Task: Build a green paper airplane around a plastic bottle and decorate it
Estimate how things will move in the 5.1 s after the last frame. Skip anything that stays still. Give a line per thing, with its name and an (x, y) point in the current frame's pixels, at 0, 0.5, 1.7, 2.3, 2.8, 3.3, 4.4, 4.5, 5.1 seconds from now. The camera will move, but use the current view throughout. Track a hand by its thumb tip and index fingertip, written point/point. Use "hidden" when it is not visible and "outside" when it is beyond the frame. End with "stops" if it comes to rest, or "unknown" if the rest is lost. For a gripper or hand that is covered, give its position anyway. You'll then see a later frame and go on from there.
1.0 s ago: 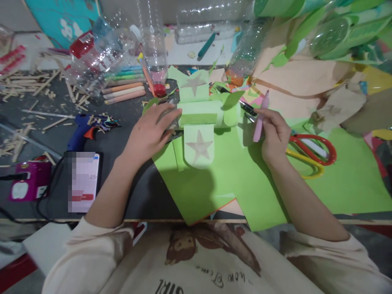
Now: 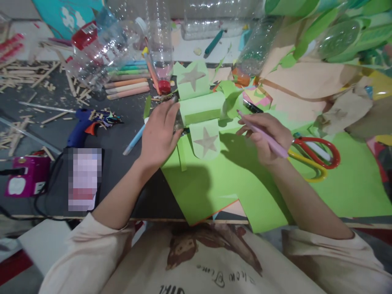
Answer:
green paper and plastic bottle airplane: (198, 109) (209, 119) (207, 120) stops
pink marker: (265, 137) (233, 128) (231, 136) (231, 135) (234, 134) (233, 134) (245, 133) (249, 129) (235, 131)
left hand: (186, 131)/(182, 104) (194, 139)/(196, 116) (196, 138)/(195, 113) (196, 139)/(196, 113) (196, 139)/(196, 113) (196, 139)/(195, 113) (194, 138)/(192, 112) (192, 138)/(191, 113) (191, 140)/(191, 114)
right hand: (248, 135)/(238, 121) (227, 121)/(204, 120) (201, 131)/(207, 137) (199, 136)/(206, 142) (205, 129)/(210, 137) (200, 136)/(209, 140) (212, 128)/(215, 134) (217, 124)/(217, 133) (208, 129)/(212, 133)

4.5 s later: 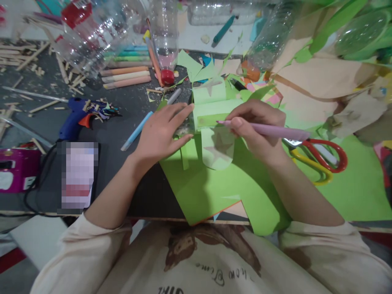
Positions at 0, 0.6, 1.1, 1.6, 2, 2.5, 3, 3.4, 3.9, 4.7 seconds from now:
pink marker: (263, 129) (245, 130) (243, 131) (249, 130) (243, 130) (245, 130) (245, 130) (247, 130) (257, 126) (255, 126)
right hand: (227, 122)/(226, 131) (215, 126)/(219, 131) (214, 129)/(215, 134) (218, 126)/(221, 134) (214, 127)/(216, 132) (213, 125)/(218, 132) (216, 126)/(218, 134) (215, 126)/(220, 133) (221, 123)/(226, 129) (219, 124)/(227, 131)

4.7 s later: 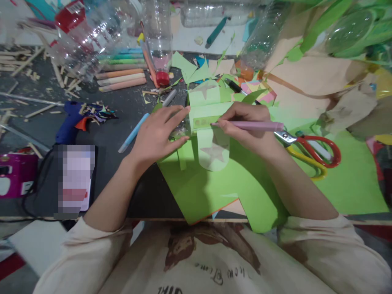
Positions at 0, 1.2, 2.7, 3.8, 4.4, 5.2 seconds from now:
pink marker: (249, 125) (248, 124) (258, 117) (255, 120) (257, 118) (261, 114)
left hand: (190, 138)/(191, 109) (190, 136)/(191, 110) (191, 138)/(191, 109) (190, 136)/(190, 110) (189, 137)/(190, 111) (182, 134)/(186, 110)
right hand: (214, 124)/(222, 131) (214, 123)/(222, 130) (222, 116)/(230, 123) (221, 119)/(229, 127) (221, 120)/(229, 129) (226, 115)/(234, 120)

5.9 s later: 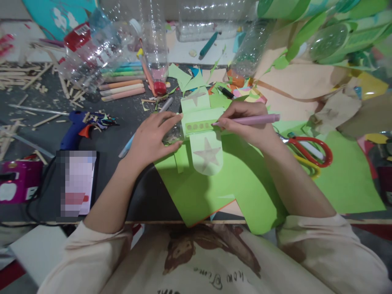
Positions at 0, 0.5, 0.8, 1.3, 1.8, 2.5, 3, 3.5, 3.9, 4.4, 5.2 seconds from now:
green paper and plastic bottle airplane: (199, 121) (199, 120) (199, 120) (199, 121) (199, 120) (199, 119) (199, 120) (199, 120) (199, 120) (200, 120) (207, 131)
pink marker: (247, 121) (250, 119) (252, 118) (250, 119) (257, 115) (258, 114) (258, 115) (256, 116) (256, 117) (263, 113) (260, 116)
left hand: (179, 140)/(182, 117) (178, 140)/(182, 117) (179, 140)/(183, 117) (179, 140)/(182, 118) (179, 140)/(183, 117) (178, 139)/(182, 117) (179, 139)/(182, 117) (178, 139)/(182, 117) (179, 139)/(183, 117) (179, 140)/(182, 117) (182, 143)/(191, 123)
right hand: (216, 123)/(222, 130) (217, 120)/(226, 127) (217, 121)/(226, 127) (217, 120)/(227, 127) (224, 117)/(233, 123) (223, 117)/(235, 124) (223, 117)/(234, 124) (224, 119)/(233, 125) (222, 120)/(233, 125) (228, 115)/(236, 121) (240, 121)/(248, 116)

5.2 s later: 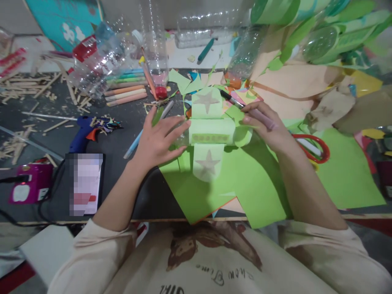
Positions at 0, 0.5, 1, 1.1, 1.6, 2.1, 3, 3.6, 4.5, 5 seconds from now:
green paper and plastic bottle airplane: (207, 131) (215, 110) (221, 105) (231, 113) (213, 115) (219, 116) (220, 127) (216, 126) (211, 128) (212, 127)
pink marker: (257, 115) (269, 127) (238, 149) (233, 153) (219, 171) (289, 116) (294, 120) (268, 138) (221, 131) (222, 132)
left hand: (184, 144)/(191, 124) (176, 131)/(169, 107) (212, 163)/(211, 139) (214, 168)/(209, 139) (197, 147)/(186, 124) (191, 149)/(184, 124) (196, 150)/(187, 116) (194, 145)/(185, 118) stops
right hand: (238, 121)/(246, 116) (245, 125)/(251, 124) (216, 146)/(223, 141) (207, 150)/(215, 146) (198, 182)/(200, 166) (270, 112)/(282, 102) (274, 114)/(291, 107) (236, 130)/(228, 128) (194, 135)/(199, 136) (197, 137)/(202, 139)

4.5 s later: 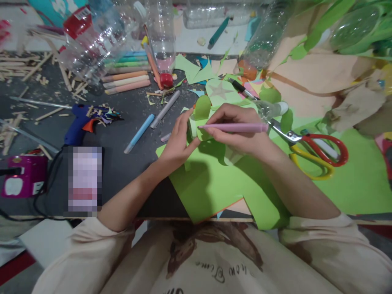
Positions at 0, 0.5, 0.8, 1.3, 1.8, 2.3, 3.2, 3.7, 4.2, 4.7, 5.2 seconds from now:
pink marker: (234, 127) (235, 128) (237, 128) (244, 126) (252, 127) (242, 131) (235, 142) (230, 146) (251, 121) (232, 129) (233, 135)
right hand: (203, 131)/(208, 131) (206, 132)/(211, 135) (208, 130)/(215, 134) (212, 129)/(222, 133) (220, 122)/(227, 127) (213, 127)/(219, 133) (213, 133)/(215, 142) (207, 139)/(207, 145) (218, 121)/(220, 129) (208, 126)/(208, 129) (205, 135)/(210, 140)

